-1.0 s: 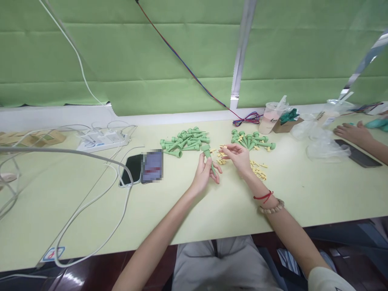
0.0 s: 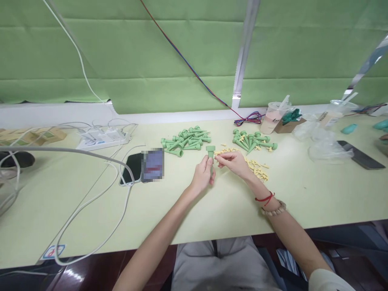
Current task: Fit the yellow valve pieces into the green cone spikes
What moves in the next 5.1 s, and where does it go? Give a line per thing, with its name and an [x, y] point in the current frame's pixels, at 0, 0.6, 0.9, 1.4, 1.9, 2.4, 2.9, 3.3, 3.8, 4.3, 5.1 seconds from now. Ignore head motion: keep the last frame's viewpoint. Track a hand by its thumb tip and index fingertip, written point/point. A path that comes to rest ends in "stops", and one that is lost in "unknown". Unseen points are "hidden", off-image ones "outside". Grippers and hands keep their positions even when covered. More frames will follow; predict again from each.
green cone spike: [211, 154] [207, 157] [209, 153] [214, 153] [214, 154] [213, 153] [203, 157] [212, 157] [207, 154] stops
yellow valve piece: [216, 155] [210, 149] hidden hidden hidden hidden hidden hidden hidden hidden hidden
yellow valve piece: hidden [220, 165] [216, 155] [219, 154] [219, 155] [217, 155] [207, 150] [213, 151] [210, 151] [211, 152] hidden
yellow valve piece: hidden hidden hidden hidden hidden hidden [215, 167] [217, 161] [220, 152] [221, 150] [214, 158]
left hand: [214, 158]/[214, 167] [209, 153]/[211, 160] [212, 156]/[214, 162] [215, 158]/[217, 164] [215, 158]/[216, 165] [215, 158]/[215, 164] [204, 153]/[208, 158] [216, 158]/[219, 153] [216, 160]/[204, 146] [215, 158]/[203, 143] [211, 161]/[206, 141]
right hand: [216, 158]/[217, 164] [219, 164]/[221, 168] [218, 155]/[215, 150] [216, 157]/[214, 158] [217, 157]/[215, 160] [219, 154]/[217, 160] [216, 170]/[214, 168] [215, 170]/[215, 168] [221, 152]/[220, 153] [221, 152]/[219, 148] [217, 155]/[216, 160]

